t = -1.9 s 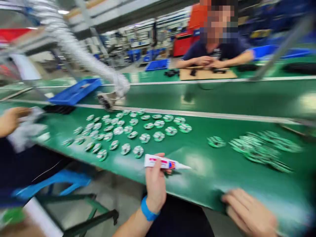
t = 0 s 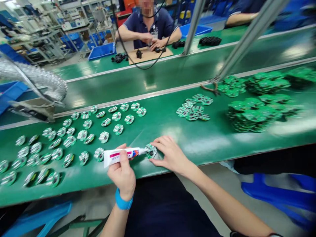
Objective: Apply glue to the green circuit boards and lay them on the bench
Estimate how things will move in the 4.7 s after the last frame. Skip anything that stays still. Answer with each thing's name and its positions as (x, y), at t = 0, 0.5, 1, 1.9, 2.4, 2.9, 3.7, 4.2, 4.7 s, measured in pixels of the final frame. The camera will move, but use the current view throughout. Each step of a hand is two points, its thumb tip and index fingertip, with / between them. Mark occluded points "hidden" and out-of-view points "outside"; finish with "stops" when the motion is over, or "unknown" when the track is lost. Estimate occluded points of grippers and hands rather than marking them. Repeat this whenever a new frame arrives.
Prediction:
white glue tube: (123, 155) (121, 154) (119, 152) (117, 161) (126, 159) (130, 160) (128, 158) (127, 163) (123, 159)

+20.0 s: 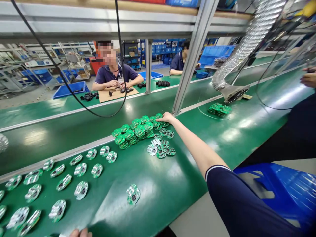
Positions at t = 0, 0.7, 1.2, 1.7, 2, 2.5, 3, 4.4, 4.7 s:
round green circuit board: (133, 194) (137, 187) (148, 178) (202, 139) stops
round green circuit board: hidden hidden hidden (169, 149) (168, 153) (151, 206) (150, 202) (130, 236) outside
right hand: (157, 115)/(160, 114) (130, 215)/(130, 180) (148, 190)/(145, 169) (192, 144)/(198, 131) (166, 160)/(165, 152) (167, 202)/(144, 204) (151, 212)/(142, 193) outside/(120, 223) outside/(117, 225)

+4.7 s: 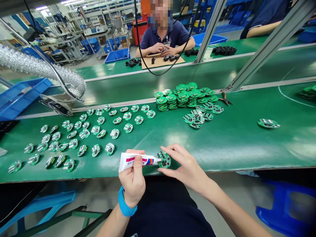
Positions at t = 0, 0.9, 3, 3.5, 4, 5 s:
white glue tube: (138, 161) (138, 157) (121, 153) (127, 163) (120, 159) (146, 155)
round green circuit board: (164, 159) (163, 161) (299, 134) stops
round green circuit board: hidden hidden (195, 123) hidden hidden (163, 157)
left hand: (138, 155)/(144, 155) (138, 151)/(145, 150) (119, 145)/(122, 148) (114, 158)/(126, 155) (115, 153)/(125, 152) (146, 152)/(149, 150)
right hand: (162, 166)/(158, 148) (160, 168)/(162, 138) (236, 123)/(246, 112) unknown

